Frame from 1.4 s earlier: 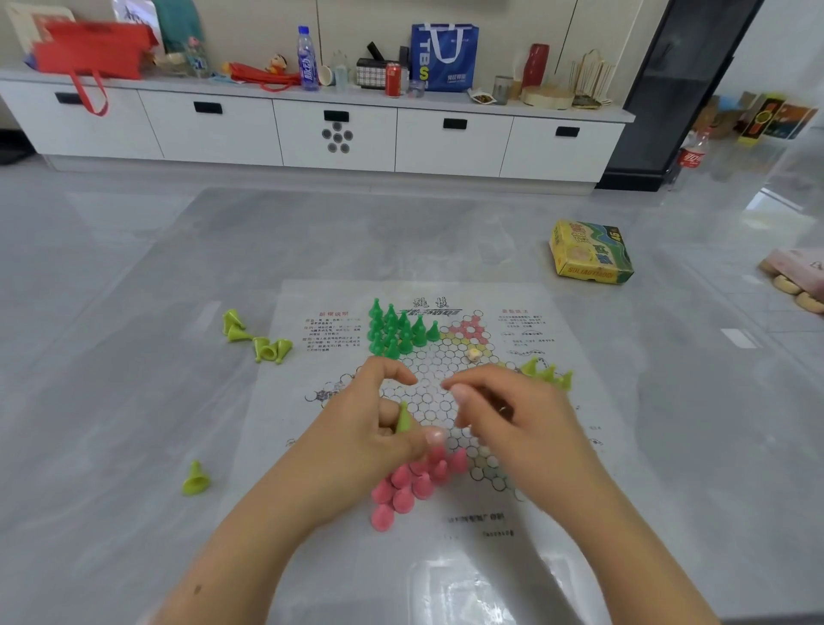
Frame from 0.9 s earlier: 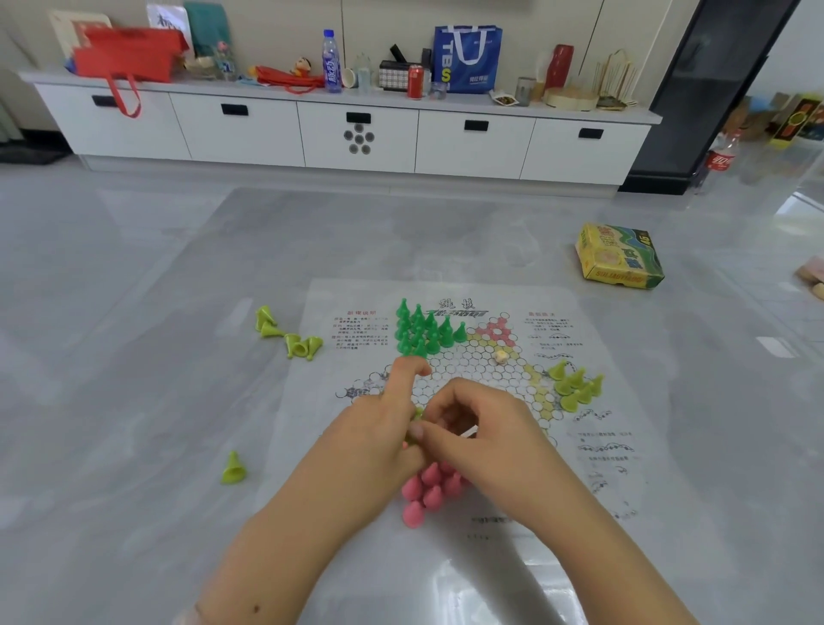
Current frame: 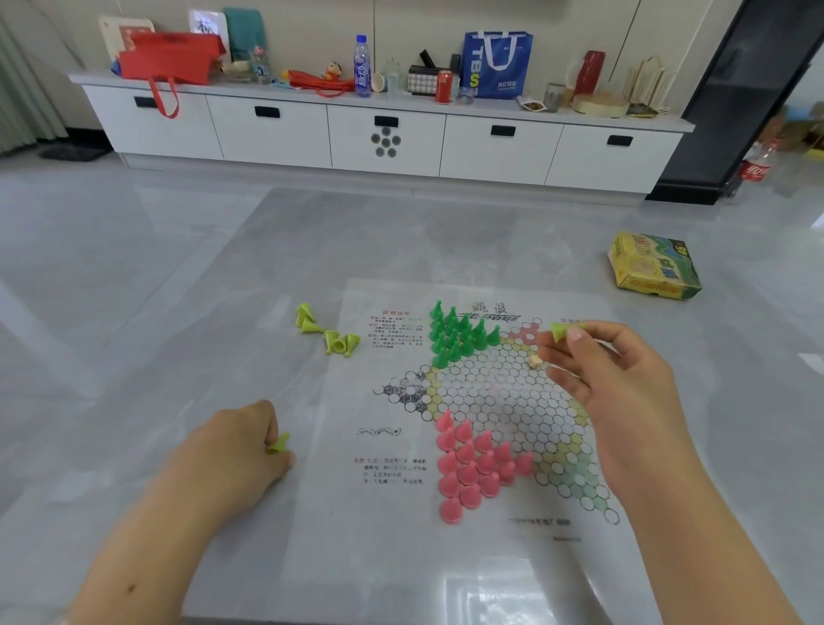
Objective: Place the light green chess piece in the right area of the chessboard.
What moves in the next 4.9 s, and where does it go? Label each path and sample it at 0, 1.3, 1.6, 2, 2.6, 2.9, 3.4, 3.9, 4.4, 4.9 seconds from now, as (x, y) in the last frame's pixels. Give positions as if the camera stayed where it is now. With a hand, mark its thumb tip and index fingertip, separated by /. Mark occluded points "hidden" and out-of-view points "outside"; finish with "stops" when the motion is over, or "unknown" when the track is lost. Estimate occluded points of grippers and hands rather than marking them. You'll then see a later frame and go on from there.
light green cone piece: (558, 332) (573, 372) stops
light green cone piece: (278, 446) (397, 415) (391, 415) (394, 408) (454, 377) (479, 374) (542, 342) (570, 331) (622, 330) (588, 364)
bunch of light green cone pieces: (341, 343) (341, 343) (341, 343) (341, 343) (341, 343) (341, 343) (351, 341) (347, 371) (343, 413) (357, 390)
left hand: (288, 440)/(269, 443) (397, 404)/(390, 411) (390, 403)/(384, 409) (395, 400)/(396, 404) (440, 395)/(447, 380) (446, 393)/(453, 374) (369, 332)/(341, 315) (357, 327)/(350, 345) (357, 375)/(364, 373) (380, 372)/(376, 364)
right hand: (578, 327)/(575, 324) (583, 366)/(578, 359) (582, 367)/(578, 362) (600, 345)/(595, 332) (458, 385)/(452, 373) (465, 375)/(470, 379) (528, 342)/(523, 341) (561, 327)/(553, 325) (629, 329)/(619, 327) (596, 358)/(588, 350)

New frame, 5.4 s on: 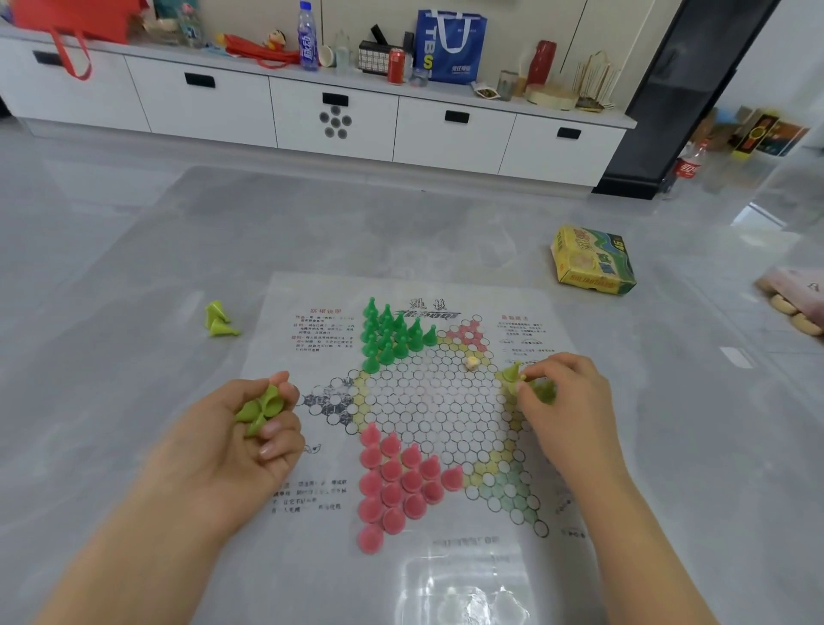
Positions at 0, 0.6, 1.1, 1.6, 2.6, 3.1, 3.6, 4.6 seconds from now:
bunch of light green cone pieces: (260, 410) (257, 408) (341, 416) (354, 432) (333, 412) (328, 411) (355, 440) hidden
light green cone piece: hidden hidden (362, 403) (372, 406) (520, 404) (518, 404) hidden hidden
light green cone piece: hidden hidden hidden hidden hidden hidden (394, 396) (440, 353)
left hand: (287, 393)/(291, 366) (282, 390)/(289, 371) (348, 404)/(373, 378) (372, 408)/(394, 383) (354, 380)/(354, 385) (349, 380)/(344, 388) (391, 390)/(399, 405) (238, 315)/(220, 326)
right hand: (520, 385)/(517, 376) (525, 377)/(521, 371) (410, 387)/(390, 380) (378, 410)/(369, 410) (525, 403)/(523, 396) (525, 399)/(520, 387) (407, 413)/(389, 385) (441, 361)/(435, 350)

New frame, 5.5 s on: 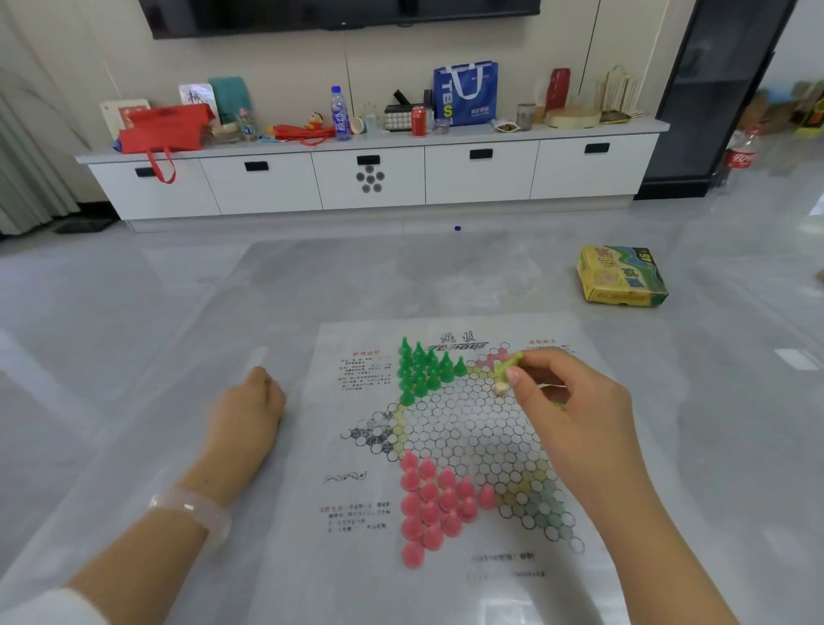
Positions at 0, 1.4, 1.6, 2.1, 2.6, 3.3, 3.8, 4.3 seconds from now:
light green cone piece: (505, 369) (558, 432) (562, 430) (554, 439) stops
left hand: (266, 381)/(264, 398) (341, 399)/(361, 397) (344, 400)/(364, 398) (343, 401)/(366, 398) (342, 402)/(363, 396) (344, 405)/(352, 402) stops
right hand: (507, 368)/(503, 365) (562, 433)/(558, 426) (567, 431)/(563, 422) (559, 439)/(554, 428) (563, 436)/(557, 427) (622, 419)/(606, 394) (606, 402)/(591, 383) (563, 428)/(552, 418)

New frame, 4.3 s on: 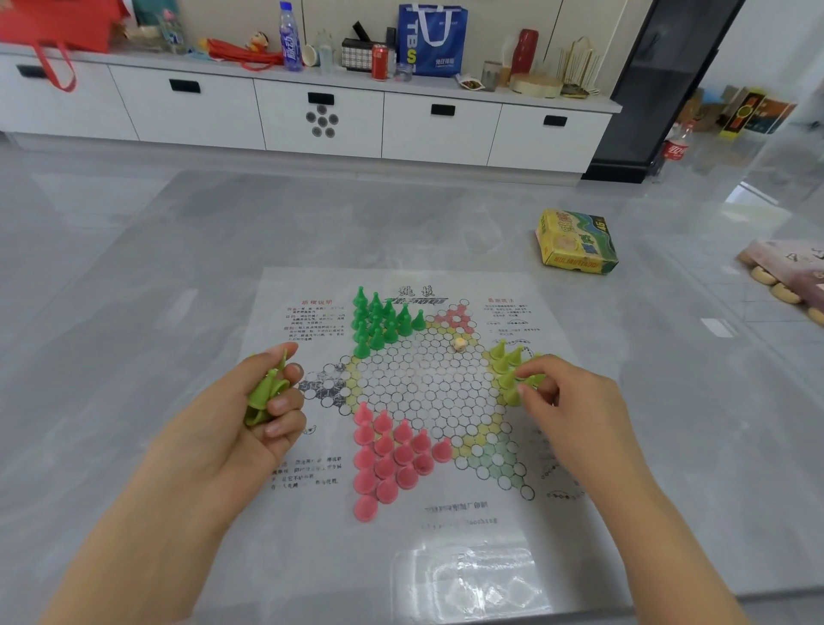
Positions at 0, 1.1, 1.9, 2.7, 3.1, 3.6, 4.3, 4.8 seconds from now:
bunch of light green cone pieces: (266, 394) (353, 433) (318, 407) (308, 405) (304, 403) (326, 416) stops
light green cone piece: hidden (371, 379) (476, 312) (481, 346) (480, 346) hidden hidden (477, 344)
light green cone piece: hidden hidden hidden (325, 387) (321, 385) (349, 390) (378, 369) (490, 348)
left hand: (289, 352)/(299, 348) (385, 397)/(374, 400) (341, 363)/(358, 362) (322, 378)/(345, 362) (319, 377)/(342, 361) (347, 384)/(360, 356) (342, 388)/(354, 365) (335, 376)/(347, 368)
right hand: (521, 383)/(511, 373) (429, 378)/(416, 368) (487, 306)/(481, 299) (482, 331)/(475, 335) (484, 330)/(479, 333) (411, 331)/(389, 319) (390, 348)/(376, 354) (499, 333)/(492, 335)

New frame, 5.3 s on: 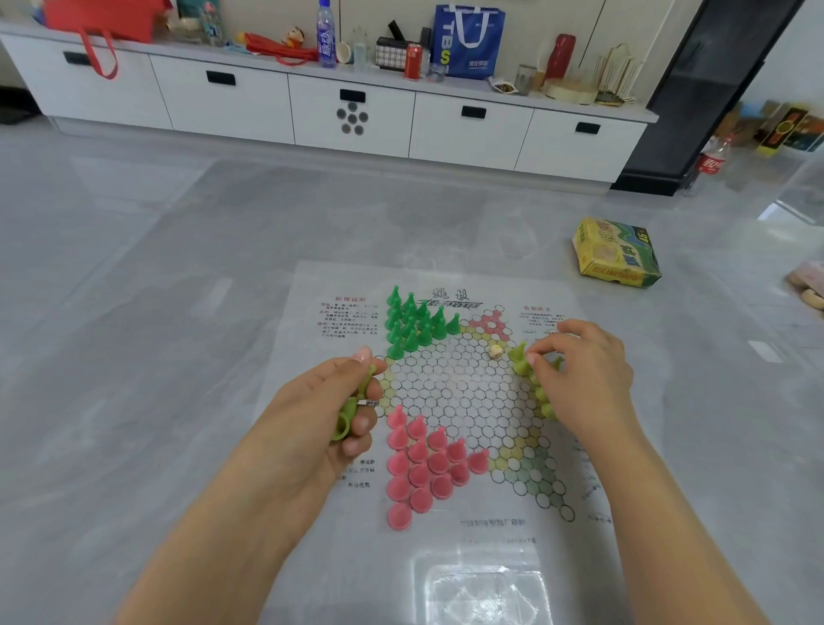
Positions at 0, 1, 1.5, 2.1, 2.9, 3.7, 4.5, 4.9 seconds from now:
bunch of light green cone pieces: (349, 411) (369, 412) hidden hidden hidden hidden hidden hidden
light green cone piece: hidden (392, 377) (408, 426) (410, 433) (403, 438) hidden hidden hidden
pink cone piece: hidden hidden hidden (339, 448) (347, 437) (362, 416) (393, 440) (395, 442)
left hand: (371, 350)/(389, 366) (391, 354)/(423, 377) (405, 363)/(399, 384) (336, 381)/(338, 389) (340, 408)/(366, 397) (370, 402)/(381, 396) (390, 427)/(391, 428) (380, 428)/(389, 432)
right hand: (534, 351)/(527, 351) (500, 326)/(478, 323) (393, 397)/(377, 397) (440, 381)/(429, 386) (392, 396)/(423, 444) (475, 363)/(443, 354) (427, 406)/(422, 419) (420, 401)/(421, 425)

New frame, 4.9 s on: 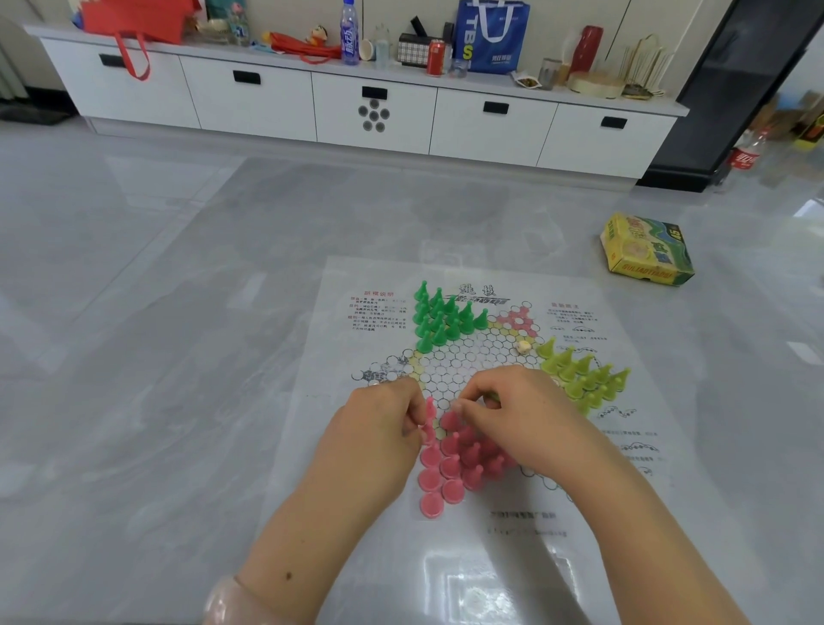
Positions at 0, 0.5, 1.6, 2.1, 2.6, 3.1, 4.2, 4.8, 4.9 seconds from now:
bunch of light green cone pieces: hidden hidden (378, 380) (376, 378) (373, 377) (378, 377) (413, 389) (423, 370) (426, 359)
light green cone piece: hidden hidden (598, 348) (556, 380) (556, 384) (558, 381) stops
light green cone piece: hidden hidden hidden hidden hidden hidden (431, 394) (626, 353) (623, 372)
left hand: (412, 420)/(423, 423) (395, 401)/(410, 400) (384, 377)/(409, 371) (374, 374)/(401, 370) (376, 373)/(401, 367) (381, 371)/(407, 365) (414, 359)/(432, 362) (418, 328)/(434, 366) (426, 328)/(427, 371)
right hand: (451, 395)/(453, 417) (500, 348)/(477, 359) (609, 341)/(601, 335) (568, 363)/(558, 362) (566, 367)/(561, 357) (566, 362)/(561, 357) (437, 397)/(433, 393) (620, 353)/(623, 345) (620, 365)/(617, 361)

